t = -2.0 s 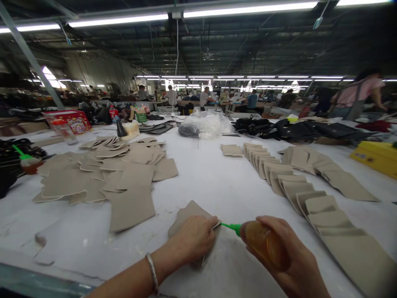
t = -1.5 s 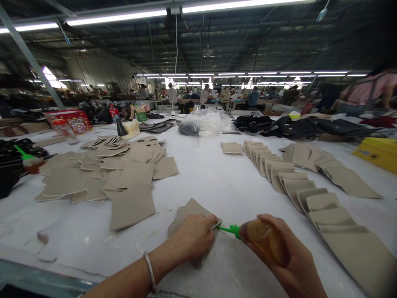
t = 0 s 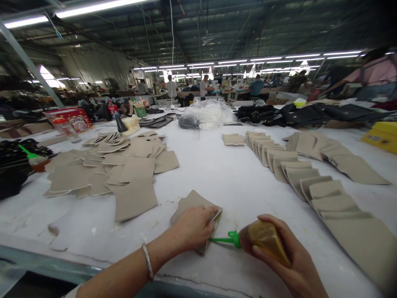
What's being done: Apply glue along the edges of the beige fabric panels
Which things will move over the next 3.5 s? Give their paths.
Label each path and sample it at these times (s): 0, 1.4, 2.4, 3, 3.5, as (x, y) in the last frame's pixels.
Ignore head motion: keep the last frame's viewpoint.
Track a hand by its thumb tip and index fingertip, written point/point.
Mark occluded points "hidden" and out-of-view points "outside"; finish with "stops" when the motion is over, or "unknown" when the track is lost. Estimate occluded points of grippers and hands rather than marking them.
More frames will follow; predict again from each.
amber glue bottle with green nozzle: (262, 242) (259, 243) (269, 229) (268, 238) (262, 256)
right hand: (257, 243)/(262, 222) (258, 238)/(262, 220) (263, 231)/(269, 215) (262, 241)/(266, 223) (259, 252)/(263, 231)

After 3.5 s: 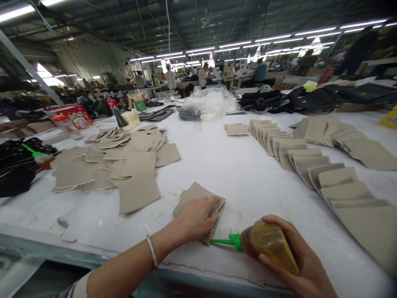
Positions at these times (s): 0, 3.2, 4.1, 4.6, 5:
amber glue bottle with green nozzle: (267, 244) hidden hidden (312, 212) (313, 214)
beige fabric panel: (200, 212) (237, 128) stops
beige fabric panel: (167, 155) (167, 155) (214, 194) (212, 200) (209, 197)
left hand: (216, 212)/(220, 201) (236, 135)/(233, 136) (225, 209)/(222, 203) (218, 221)/(219, 212) (221, 214)/(222, 205)

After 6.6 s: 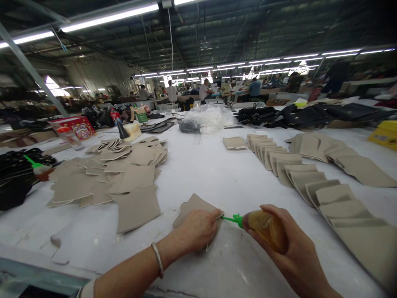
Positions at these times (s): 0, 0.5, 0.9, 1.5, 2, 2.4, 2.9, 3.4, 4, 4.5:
amber glue bottle with green nozzle: (264, 228) (264, 226) (266, 228) (267, 238) (263, 246) (264, 246) (264, 240) (267, 228) (265, 243) (266, 245)
right hand: (253, 227)/(261, 210) (255, 227)/(263, 210) (258, 225)/(264, 209) (259, 238)/(263, 219) (258, 249)/(261, 228) (259, 248)/(262, 228) (261, 236)/(265, 218) (260, 229)/(265, 213) (260, 243)/(264, 225) (261, 246)/(265, 228)

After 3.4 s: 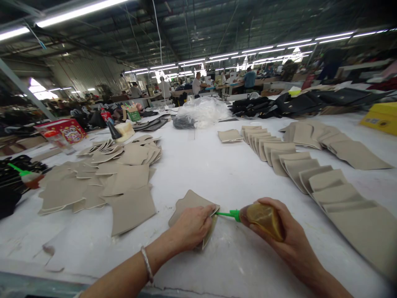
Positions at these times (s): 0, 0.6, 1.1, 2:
amber glue bottle with green nozzle: (261, 219) (259, 235) stops
right hand: (254, 221)/(258, 205) (254, 234)/(258, 217) (255, 237)/(259, 219) (255, 230)/(259, 213)

